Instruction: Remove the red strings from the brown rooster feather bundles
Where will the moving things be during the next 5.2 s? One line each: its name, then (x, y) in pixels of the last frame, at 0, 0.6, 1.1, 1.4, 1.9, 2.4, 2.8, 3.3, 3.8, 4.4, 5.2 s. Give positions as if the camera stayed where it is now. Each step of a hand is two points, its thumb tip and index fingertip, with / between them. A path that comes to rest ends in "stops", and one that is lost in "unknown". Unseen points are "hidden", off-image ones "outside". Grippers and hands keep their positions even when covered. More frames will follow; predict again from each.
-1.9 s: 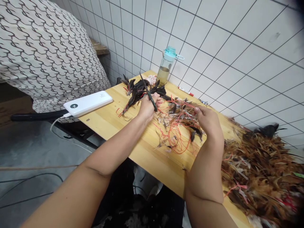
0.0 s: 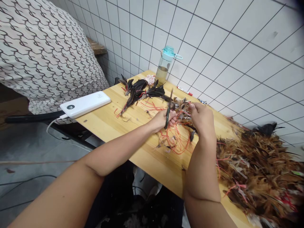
black scissors: (168, 111) (161, 96) (161, 95) (171, 113) (165, 102) (162, 102) (173, 134) (174, 130) (174, 132) (174, 130) (167, 111)
long red string: hidden (197, 132) (201, 150) (183, 122) (179, 118) (189, 120) (197, 126) (194, 120) (193, 120) (188, 117) (192, 121)
left hand: (178, 111)/(177, 117) (159, 103)/(160, 103) (160, 102)/(161, 102) (182, 123)/(183, 118) (176, 108)/(169, 109) (173, 105)/(170, 109) (184, 141)/(179, 144) (185, 138)/(179, 141) (185, 140)/(180, 142) (184, 137)/(179, 141) (179, 111)/(178, 117)
right hand: (191, 105)/(187, 111) (200, 108)/(198, 117) (201, 118)/(196, 123) (185, 122)/(181, 126) (184, 124)/(181, 129) (199, 122)/(192, 128) (203, 122)/(196, 128) (199, 122)/(193, 128) (198, 122)/(192, 128) (193, 123)/(190, 129) (197, 123)/(192, 129)

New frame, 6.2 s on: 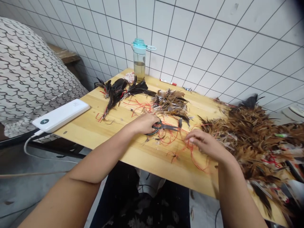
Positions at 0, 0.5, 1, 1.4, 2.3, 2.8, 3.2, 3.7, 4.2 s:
black scissors: (161, 127) (166, 138) (192, 107) (200, 112) (197, 111) stops
left hand: (155, 127)/(154, 128) (161, 138)/(162, 137) (189, 111)/(189, 107) (201, 109)/(201, 107) (159, 113)/(161, 115) (148, 103)/(151, 101) (168, 111)/(168, 112) (170, 107)/(168, 108) (184, 122)/(178, 122)
right hand: (190, 138)/(187, 141) (188, 124)/(187, 127) (185, 125)/(184, 131) (185, 126)/(184, 130) (184, 126)/(186, 131) (180, 128)/(184, 135) (180, 128)/(182, 134) (181, 128)/(181, 128) (179, 129)/(177, 127)

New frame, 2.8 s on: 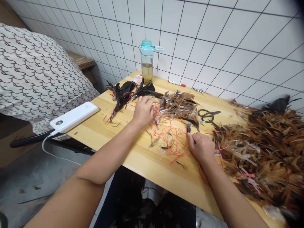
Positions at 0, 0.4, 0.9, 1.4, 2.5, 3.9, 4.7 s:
small bunch of brown feathers: hidden hidden hidden (190, 128) (202, 123) (195, 125) (193, 127)
left hand: (154, 106)/(157, 104) (175, 114)/(175, 115) (177, 111)/(175, 112) (193, 128)/(185, 127) (187, 121)/(189, 122) (189, 127)/(190, 124) (187, 129)/(190, 131)
right hand: (188, 134)/(192, 142) (188, 134)/(190, 141) (189, 134)/(189, 134) (186, 136)/(185, 132) (202, 128)/(196, 131) (192, 131)/(192, 137) (190, 136)/(194, 142)

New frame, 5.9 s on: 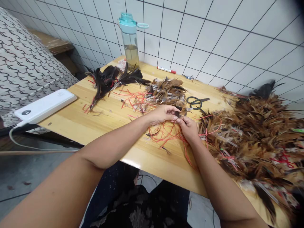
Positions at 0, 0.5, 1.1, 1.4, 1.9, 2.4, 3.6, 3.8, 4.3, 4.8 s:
left hand: (180, 120)/(180, 115) (180, 112)/(172, 112) (181, 114)/(175, 115) (181, 112)/(174, 113) (182, 117)/(174, 116) (182, 117)/(177, 115) (175, 109)/(175, 107) (155, 90)/(157, 89) (137, 113)/(141, 114) (134, 128)/(138, 133)

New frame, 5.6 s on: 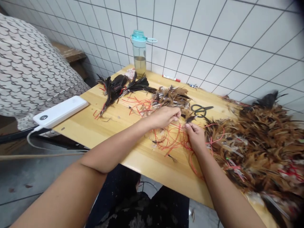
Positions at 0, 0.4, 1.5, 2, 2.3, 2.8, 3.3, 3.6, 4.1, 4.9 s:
left hand: (175, 118)/(177, 119) (180, 122)/(179, 123) (138, 126)/(141, 128) (154, 104)/(153, 105) (181, 111)/(179, 108) (185, 123)/(183, 122) (152, 102)/(153, 102) (152, 109)/(153, 106) (157, 108)/(157, 107) (178, 113)/(173, 113)

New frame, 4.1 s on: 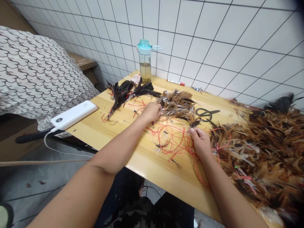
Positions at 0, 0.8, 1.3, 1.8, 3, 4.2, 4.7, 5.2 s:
small bunch of brown feathers: (194, 122) (194, 122) (190, 122) (190, 122) (185, 120) (186, 121) (196, 119) (192, 119)
left hand: (161, 112)/(161, 111) (182, 117)/(176, 117) (184, 129)/(183, 128) (181, 129)/(180, 134) (187, 123)/(181, 128) (190, 133)/(188, 129) (176, 134)/(180, 136) (183, 124)/(181, 124)
right hand: (190, 129)/(188, 132) (190, 129)/(187, 131) (186, 130)/(186, 134) (187, 130)/(187, 135) (183, 132)/(180, 132) (183, 132)/(184, 136) (192, 127)/(189, 132) (189, 128)/(186, 132)

